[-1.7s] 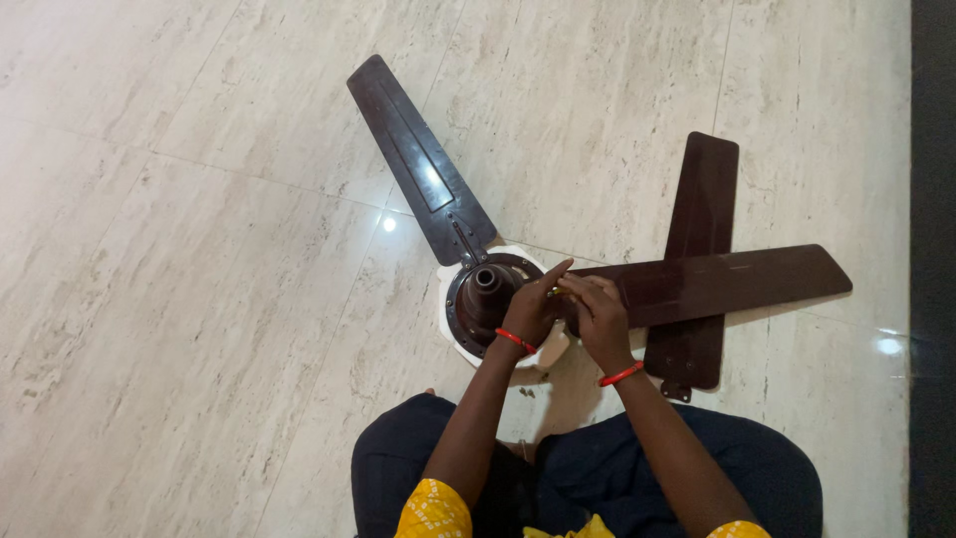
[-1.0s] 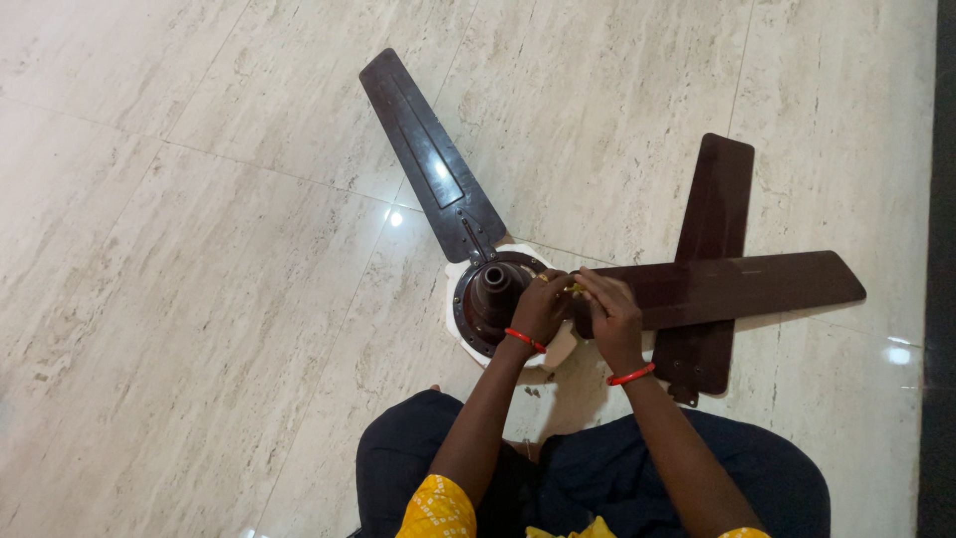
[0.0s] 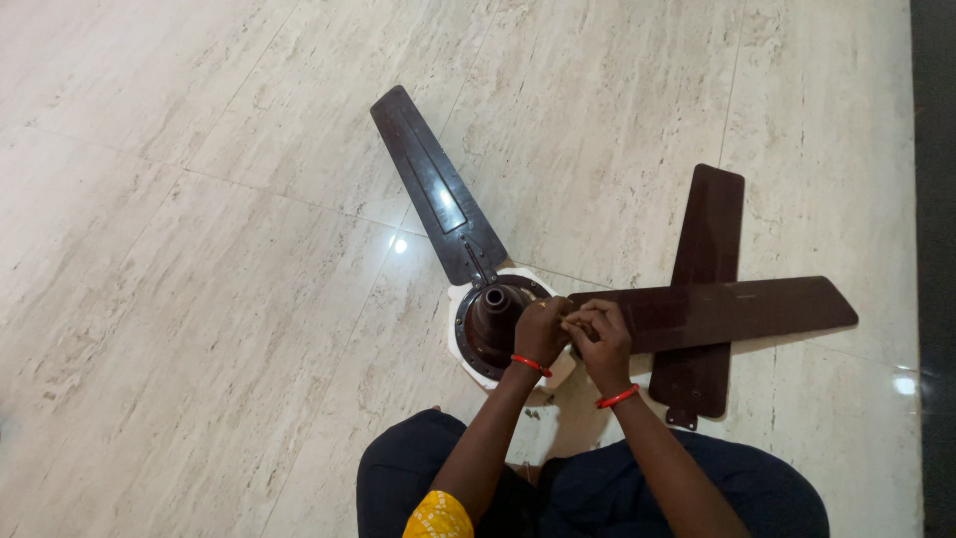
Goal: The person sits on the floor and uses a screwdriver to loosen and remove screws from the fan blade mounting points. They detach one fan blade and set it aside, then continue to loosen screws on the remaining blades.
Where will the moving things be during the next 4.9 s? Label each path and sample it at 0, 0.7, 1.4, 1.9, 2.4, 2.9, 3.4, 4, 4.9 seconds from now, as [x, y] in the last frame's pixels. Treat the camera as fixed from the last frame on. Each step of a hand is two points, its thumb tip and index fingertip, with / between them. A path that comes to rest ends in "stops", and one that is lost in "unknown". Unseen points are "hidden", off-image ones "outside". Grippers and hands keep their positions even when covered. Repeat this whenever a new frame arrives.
left hand: [573, 325]/[567, 310] [573, 331]/[578, 295] [504, 307]/[495, 288] [523, 313]/[515, 292] [526, 321]/[513, 297] [571, 340]/[586, 320] [575, 335]/[562, 324] [556, 328]/[552, 322] [556, 339]/[567, 295]
right hand: [566, 325]/[573, 313] [572, 327]/[573, 317] [592, 327]/[595, 314] [587, 323]/[586, 308] [585, 325]/[584, 309] [587, 329]/[589, 307] [577, 335]/[574, 317] [576, 332]/[570, 315] [561, 337]/[563, 324]

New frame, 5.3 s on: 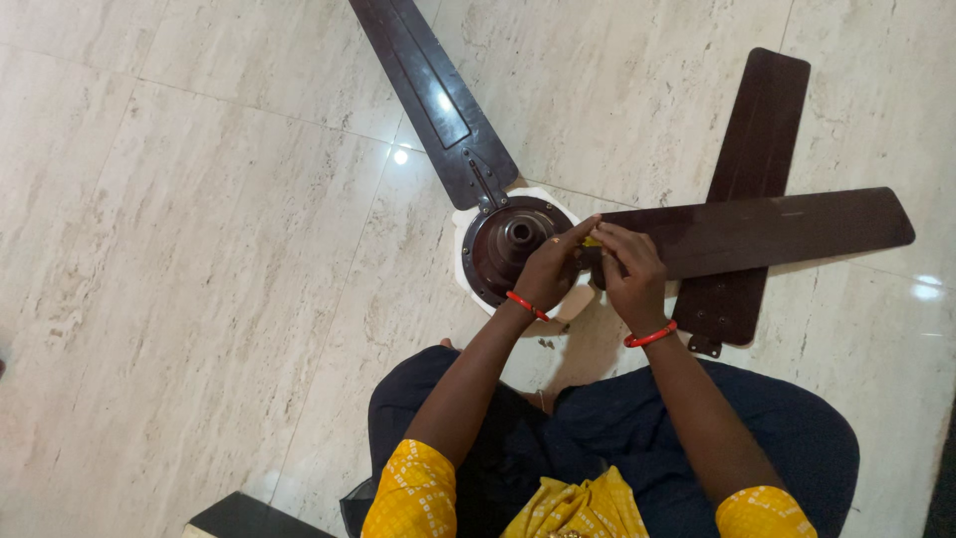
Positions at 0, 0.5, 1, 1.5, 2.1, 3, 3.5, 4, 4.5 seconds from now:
left hand: [573, 261]/[595, 215] [587, 259]/[597, 224] [585, 250]/[591, 233] [594, 255]/[587, 233] [588, 251]/[594, 231] [573, 238]/[581, 213] [566, 238]/[578, 219] [549, 245]/[562, 234] [469, 237]/[471, 228]

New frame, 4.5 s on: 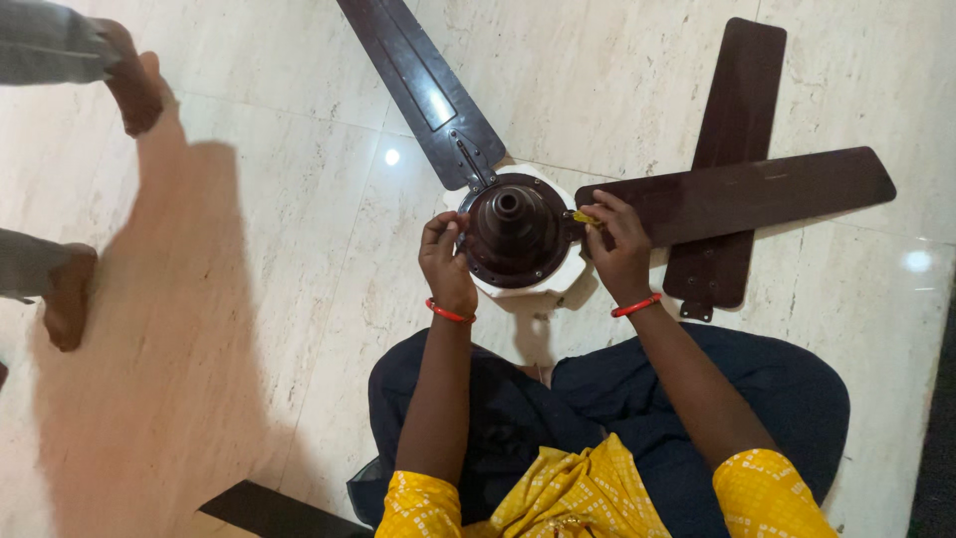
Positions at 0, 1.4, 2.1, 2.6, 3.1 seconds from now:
small yellow-handled screwdriver: [584, 218] [604, 223] [583, 235] [631, 329] [668, 308]
small metal screw: [568, 214] [568, 214] [565, 230] [605, 279] hidden
left hand: [452, 226]/[453, 216] [478, 220]/[487, 213] [498, 223]/[506, 220] [598, 283]/[603, 269] [593, 294]/[591, 291]
right hand: [588, 227]/[587, 212] [609, 223]/[598, 211] [566, 230]/[574, 226] [609, 273]/[599, 278] [637, 283]/[638, 258]

